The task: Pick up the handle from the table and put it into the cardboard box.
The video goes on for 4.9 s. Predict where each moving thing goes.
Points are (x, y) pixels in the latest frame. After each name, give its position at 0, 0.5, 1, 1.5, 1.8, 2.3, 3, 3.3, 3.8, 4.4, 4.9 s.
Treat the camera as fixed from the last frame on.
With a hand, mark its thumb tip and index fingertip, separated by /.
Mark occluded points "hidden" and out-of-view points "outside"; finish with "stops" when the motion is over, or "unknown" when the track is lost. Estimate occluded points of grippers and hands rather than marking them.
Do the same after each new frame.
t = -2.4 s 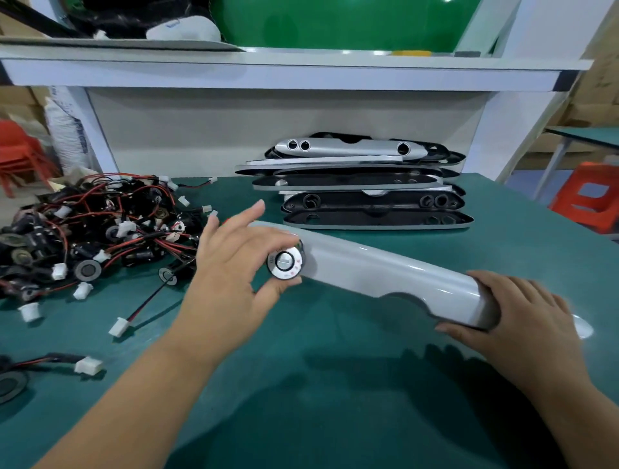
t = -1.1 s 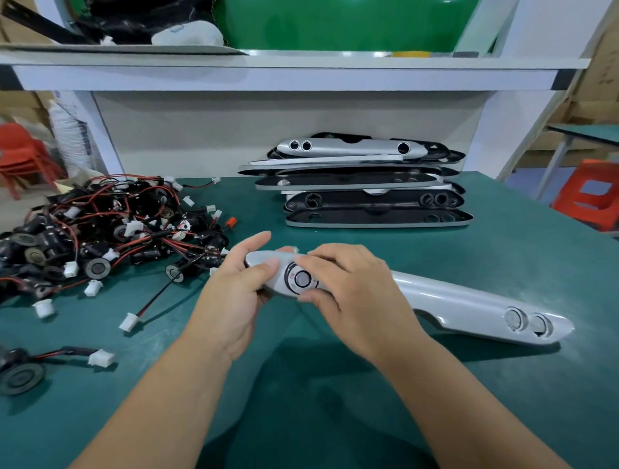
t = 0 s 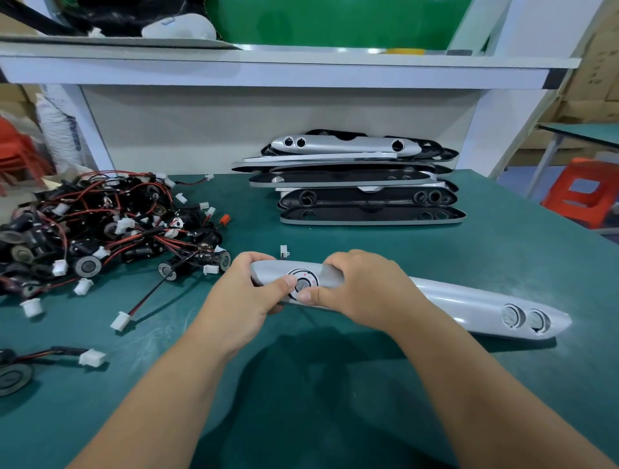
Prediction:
silver plastic handle: (414, 298) (418, 300) (416, 300) (417, 302) (421, 300) (405, 301) (416, 306) (395, 298) (408, 304) outside hidden
round push button with wire: (303, 284) (303, 288) (304, 289) (306, 292) (306, 290) (307, 288) (305, 290) (286, 286) (284, 302) outside outside
left hand: (292, 276)/(280, 263) (295, 279)/(279, 268) (289, 277)/(279, 272) (285, 255)/(281, 272) (285, 252)/(281, 270) (306, 290)/(275, 258) (308, 293)/(278, 252) (289, 286)/(261, 254) (225, 260)/(250, 275) unknown
right hand: (295, 290)/(323, 275) (297, 292)/(324, 279) (297, 303)/(323, 277) (300, 302)/(321, 277) (296, 297)/(329, 279) (360, 332)/(371, 267) (373, 335)/(394, 286) (461, 334)/(478, 296) (501, 336)/(527, 287) unknown

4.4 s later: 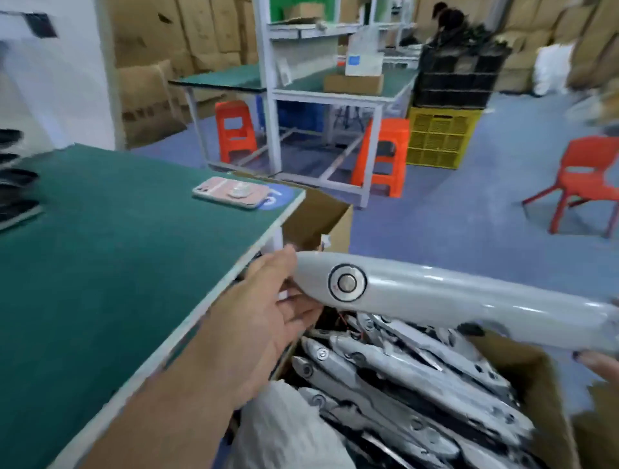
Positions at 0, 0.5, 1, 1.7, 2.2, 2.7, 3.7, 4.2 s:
silver plastic handle: (311, 371) (476, 356) hidden hidden hidden hidden hidden hidden
silver plastic handle: (14, 215) (14, 215) (14, 215) (23, 259) (47, 286) (49, 352) (54, 277) (54, 281)
round push button with wire: (224, 386) (390, 324) hidden hidden hidden hidden hidden hidden

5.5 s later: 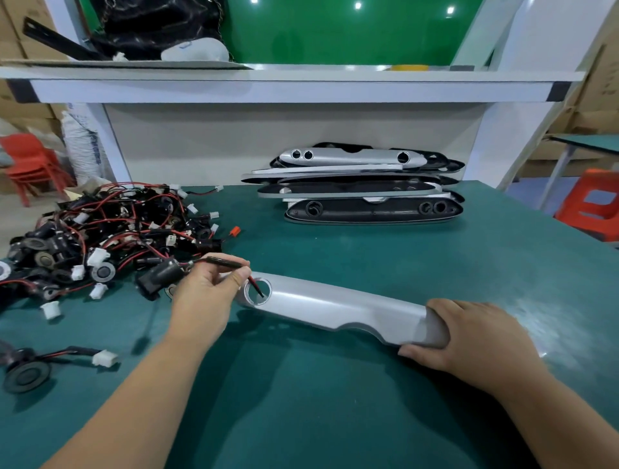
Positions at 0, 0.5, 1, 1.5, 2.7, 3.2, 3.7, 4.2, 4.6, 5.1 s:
silver plastic handle: (368, 313) (354, 301) (354, 303) (353, 306) (388, 291) (414, 295) (414, 291) (417, 296) (423, 300) (425, 301)
round push button with wire: (158, 278) (168, 303) (174, 310) (180, 317) (281, 267) (317, 278) (322, 277) (318, 287) (321, 293) (319, 292)
left hand: (245, 266)/(247, 261) (241, 263)/(242, 263) (228, 308)/(231, 310) (184, 329)/(186, 288) (271, 258)/(262, 233) (293, 269)/(297, 255) (308, 273)/(301, 259) (311, 284)/(295, 269) (315, 288)/(299, 273) (317, 295)/(295, 273)
right hand: (399, 352)/(431, 324) (379, 338)/(415, 318) (378, 341)/(412, 317) (380, 345)/(407, 312) (387, 320)/(402, 277) (303, 292)/(309, 261) (313, 293)/(314, 259) (335, 281)/(348, 255) (321, 290)/(349, 274) (322, 290)/(350, 277)

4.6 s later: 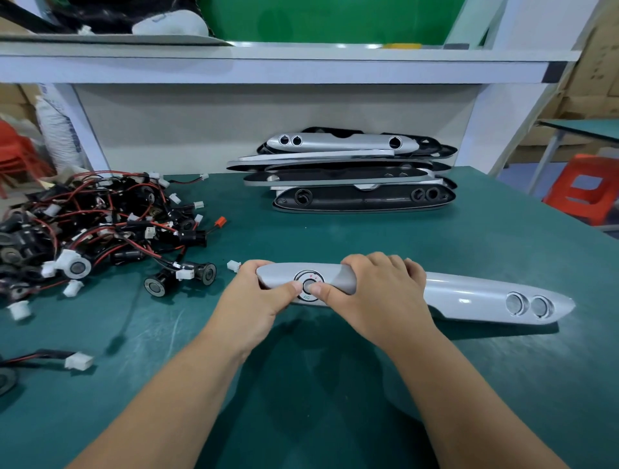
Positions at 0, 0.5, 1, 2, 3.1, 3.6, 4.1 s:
silver plastic handle: (416, 291) (418, 292) (418, 293) (422, 299) (392, 291) (397, 315) hidden
round push button with wire: (309, 286) (308, 285) (308, 286) (310, 289) (285, 286) (265, 314) hidden
left hand: (303, 281)/(286, 266) (305, 288)/(283, 266) (286, 272)/(284, 269) (289, 265)/(287, 271) (278, 284)/(265, 270) (217, 285)/(236, 288) unknown
right hand: (309, 284)/(339, 265) (311, 283)/(341, 268) (304, 293)/(337, 270) (302, 297)/(343, 282) (441, 320)/(461, 278) (487, 354)/(517, 295) unknown

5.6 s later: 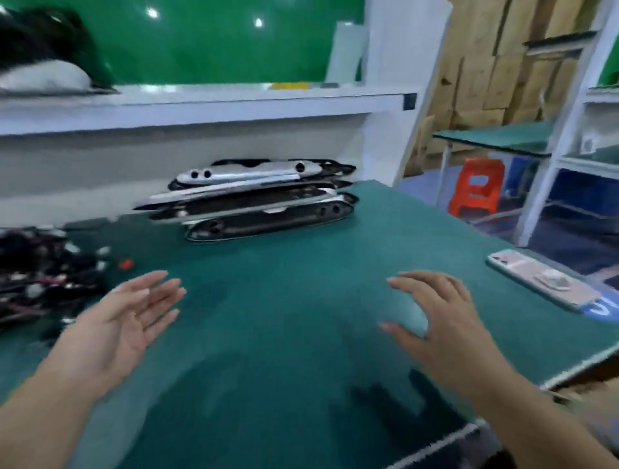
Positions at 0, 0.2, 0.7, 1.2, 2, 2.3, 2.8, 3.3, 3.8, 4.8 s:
silver plastic handle: (272, 221) (272, 221) (282, 224) (283, 230) (257, 314) (305, 276) (314, 273) (284, 288) (285, 286) (274, 282)
round push button with wire: (38, 348) (38, 348) (38, 348) (38, 348) (38, 348) (23, 321) outside outside (2, 274) (119, 284)
left hand: (147, 294)/(167, 274) (63, 320)/(77, 300) (148, 330)/(154, 315) (152, 340)/(157, 312) (113, 316)/(98, 311) (71, 315)/(73, 285) (5, 267)/outside (13, 263)/outside (57, 269)/outside (143, 286)/(123, 250)
right hand: (380, 327)/(389, 284) (284, 285)/(287, 262) (271, 227)/(270, 225) (271, 228)/(269, 232) (252, 339)/(264, 293) (310, 315)/(333, 280) (312, 305)/(344, 275) (286, 321)/(315, 282) (288, 320)/(315, 278) (287, 313)/(316, 273)

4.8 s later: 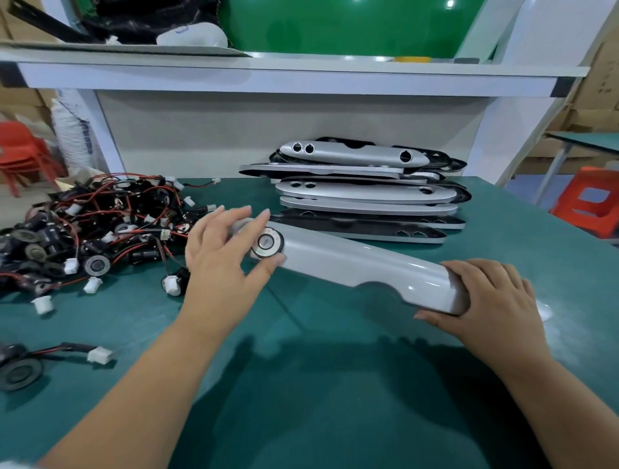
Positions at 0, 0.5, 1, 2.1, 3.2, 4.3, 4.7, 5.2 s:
silver plastic handle: (382, 270) (381, 289) (398, 297) (413, 305) (418, 307) (394, 297) hidden hidden
round push button with wire: (267, 242) (277, 273) (293, 281) (298, 293) (299, 297) (279, 295) hidden hidden
left hand: (284, 248)/(268, 210) (272, 259)/(251, 216) (286, 265)/(269, 230) (292, 283)/(284, 245) (305, 298)/(289, 255) (270, 282)/(248, 256) unknown
right hand: (416, 307)/(444, 270) (386, 329)/(407, 272) (286, 293)/(298, 267) (296, 293)/(335, 278) (310, 330)/(336, 271) (504, 340)/(541, 298) unknown

